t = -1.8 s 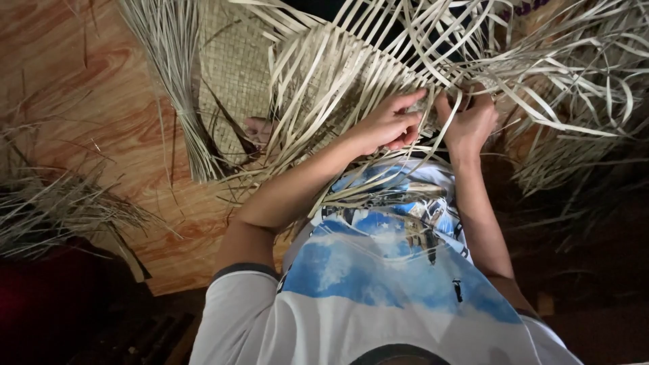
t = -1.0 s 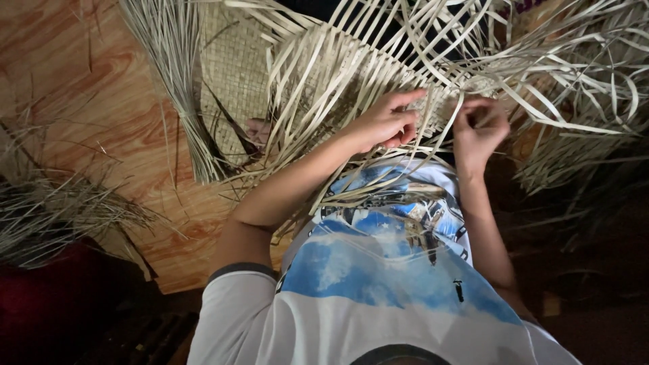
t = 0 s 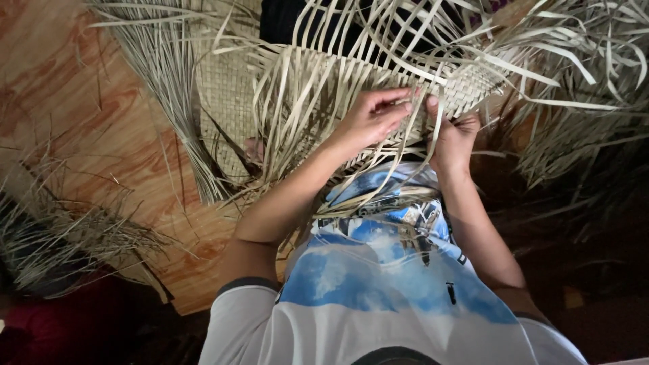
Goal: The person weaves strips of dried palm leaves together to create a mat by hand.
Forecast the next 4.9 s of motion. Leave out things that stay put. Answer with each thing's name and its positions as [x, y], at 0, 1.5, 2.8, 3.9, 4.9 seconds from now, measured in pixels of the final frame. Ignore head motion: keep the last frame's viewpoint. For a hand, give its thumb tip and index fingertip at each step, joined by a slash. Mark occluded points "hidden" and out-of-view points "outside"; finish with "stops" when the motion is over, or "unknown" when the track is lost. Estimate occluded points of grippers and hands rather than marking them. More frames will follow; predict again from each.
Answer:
partly woven palm leaf mat: [377, 97] [372, 100] [364, 103] stops
left hand: [409, 113]/[414, 96] [403, 115]/[412, 93] [397, 119]/[407, 93] [392, 125]/[400, 93] [390, 124]/[396, 93]
right hand: [423, 93]/[428, 100] [428, 99]/[437, 95] [434, 97]/[441, 106] [429, 97]/[424, 102] [433, 98]/[431, 100]

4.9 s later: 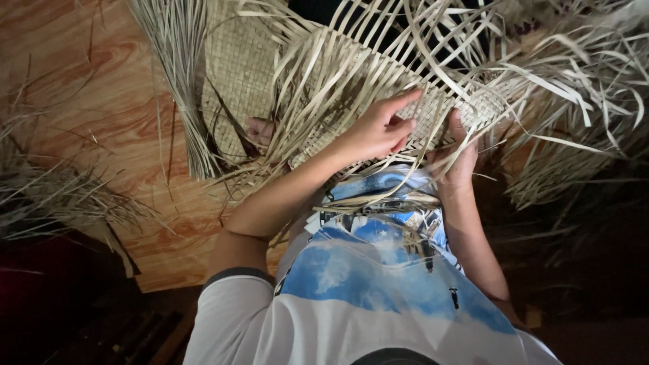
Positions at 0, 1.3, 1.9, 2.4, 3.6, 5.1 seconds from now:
left hand: [412, 124]/[423, 94] [411, 115]/[426, 91] [403, 114]/[417, 92] [394, 125]/[407, 107] [390, 125]/[405, 100] [391, 116]/[398, 91]
right hand: [455, 106]/[451, 108] [456, 107]/[450, 108] [455, 106]/[447, 107] [457, 109]/[450, 108] [443, 121]/[441, 117] [448, 128]/[438, 121]

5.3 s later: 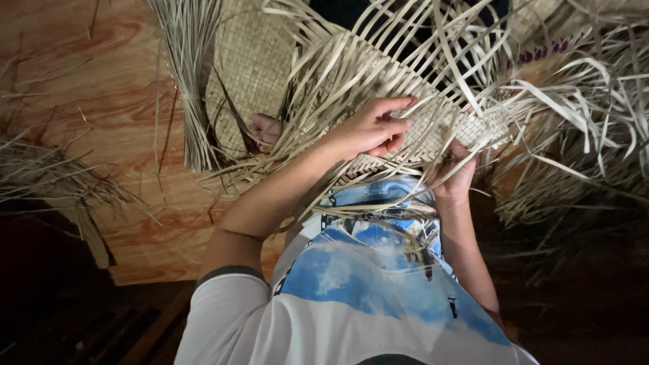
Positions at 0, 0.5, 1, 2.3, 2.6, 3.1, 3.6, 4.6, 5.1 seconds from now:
left hand: [407, 126]/[417, 105] [410, 123]/[423, 101] [406, 124]/[417, 102] [400, 128]/[412, 100] [398, 135]/[405, 111] [388, 139]/[399, 118] [395, 135]/[402, 108] [406, 124]/[411, 89] [387, 110]/[396, 93]

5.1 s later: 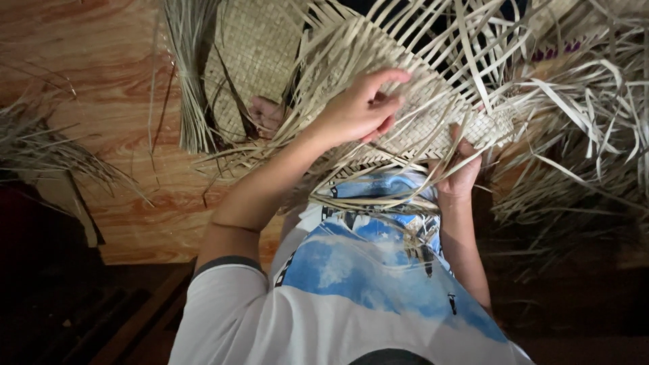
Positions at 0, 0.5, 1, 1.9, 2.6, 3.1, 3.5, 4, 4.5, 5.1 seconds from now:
left hand: [401, 103]/[412, 85] [392, 113]/[406, 85] [400, 107]/[417, 78] [388, 115]/[400, 93] [403, 106]/[419, 76] [402, 106]/[413, 82] [412, 103]/[426, 78] [401, 113]/[413, 95] [401, 104]/[417, 80] [407, 96]/[425, 74]
right hand: [458, 139]/[451, 133] [455, 140]/[449, 135] [456, 139]/[449, 132] [455, 139]/[449, 133] [453, 143]/[444, 138] [457, 140]/[451, 135] [463, 131]/[454, 122] stops

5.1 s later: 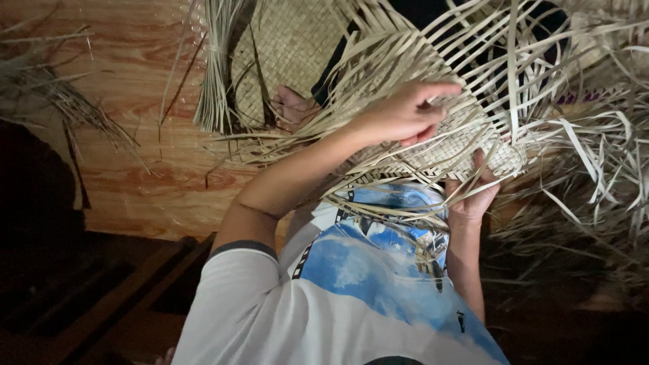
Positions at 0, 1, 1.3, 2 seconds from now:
left hand: [443, 111]/[463, 93] [426, 111]/[436, 92] [429, 103]/[442, 81] [436, 100]/[450, 78]
right hand: [481, 152]/[473, 140] [472, 160]/[467, 156] [474, 159]/[469, 153] [476, 164]/[471, 156]

